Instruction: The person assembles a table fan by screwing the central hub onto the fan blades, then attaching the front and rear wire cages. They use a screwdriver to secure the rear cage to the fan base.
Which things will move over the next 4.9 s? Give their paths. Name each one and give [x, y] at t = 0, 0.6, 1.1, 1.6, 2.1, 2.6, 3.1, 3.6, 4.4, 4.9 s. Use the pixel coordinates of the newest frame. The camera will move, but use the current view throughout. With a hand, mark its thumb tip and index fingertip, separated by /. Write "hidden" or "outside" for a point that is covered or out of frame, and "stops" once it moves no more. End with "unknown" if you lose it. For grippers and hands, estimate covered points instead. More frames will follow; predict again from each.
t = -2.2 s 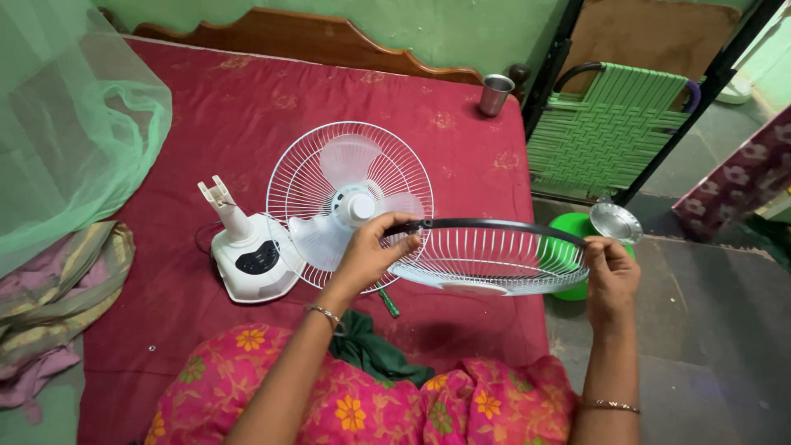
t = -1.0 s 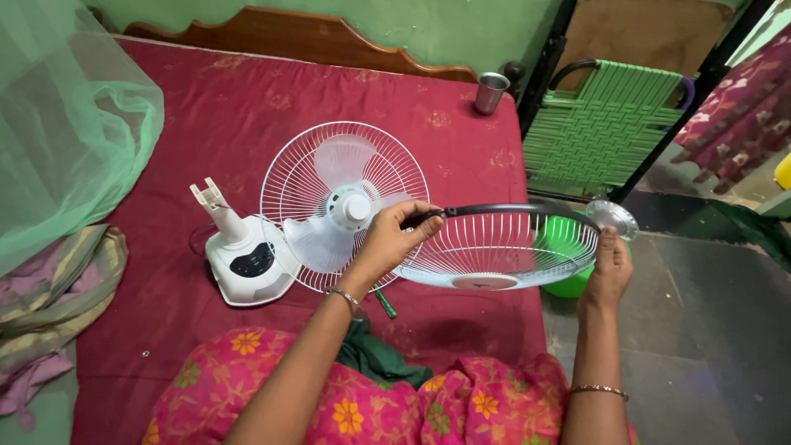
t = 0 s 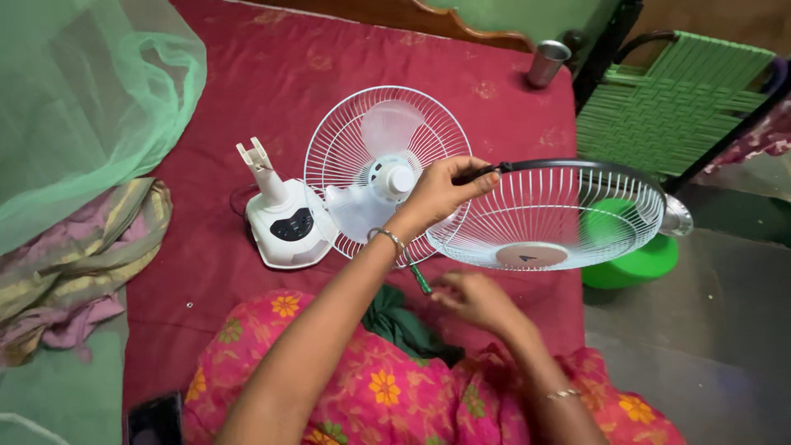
white wire front fan cage with black rim: [546, 216] [546, 215] [554, 216] [555, 219] [554, 222] stops
green screwdriver: [419, 277] [418, 282] [565, 231] [618, 177] [622, 171] [626, 177] [620, 187] [624, 182] stops
left hand: [496, 178]/[495, 177] [498, 182]/[495, 177] [510, 183]/[504, 174] [518, 189]/[507, 177] [523, 192]/[512, 180] [527, 195]/[515, 190] [525, 199]/[515, 194] [522, 195]/[514, 191] [528, 198]/[521, 194] [528, 197]/[521, 193]
right hand: [435, 301]/[432, 285] [434, 296]/[431, 283] [567, 251]/[557, 229] [626, 208]/[632, 184] [634, 198]/[637, 179] [647, 186]/[640, 184] [645, 192]/[639, 204] [615, 206]/[633, 191] [624, 194]/[640, 189] [613, 203]/[633, 190]

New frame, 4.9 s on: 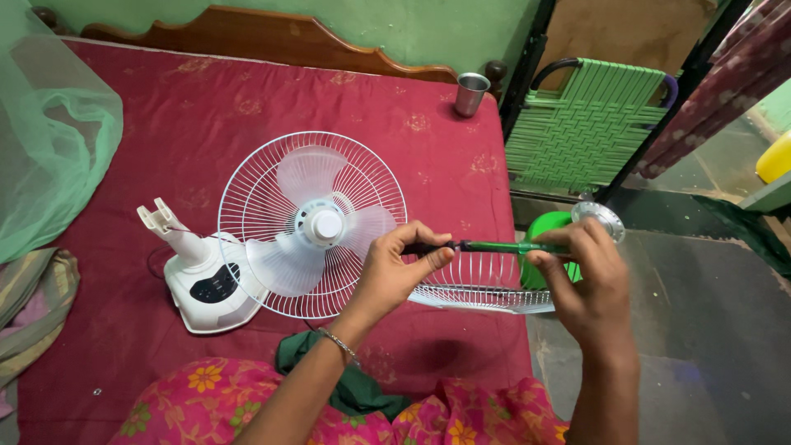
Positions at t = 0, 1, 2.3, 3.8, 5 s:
right hand: [528, 254]/[543, 239] [524, 251]/[534, 239] [518, 268]/[530, 244] [508, 270]/[518, 251] [510, 265]/[519, 249]

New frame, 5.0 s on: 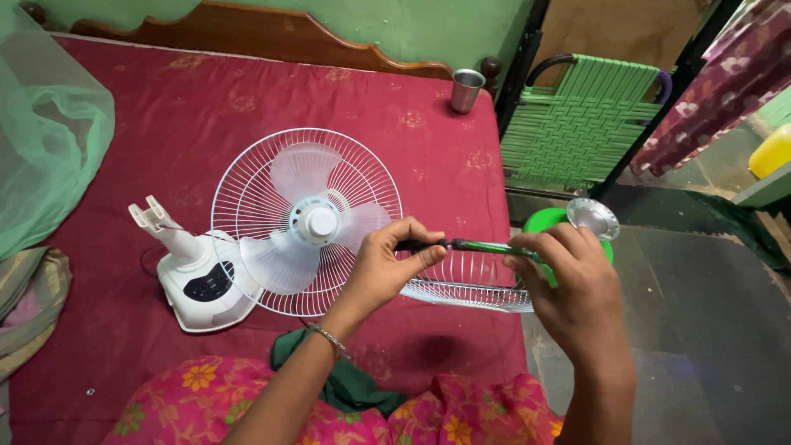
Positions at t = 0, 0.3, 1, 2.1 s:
left hand: [441, 251]/[434, 245] [442, 253]/[435, 247] [443, 257]/[439, 249] [449, 265]/[439, 258]

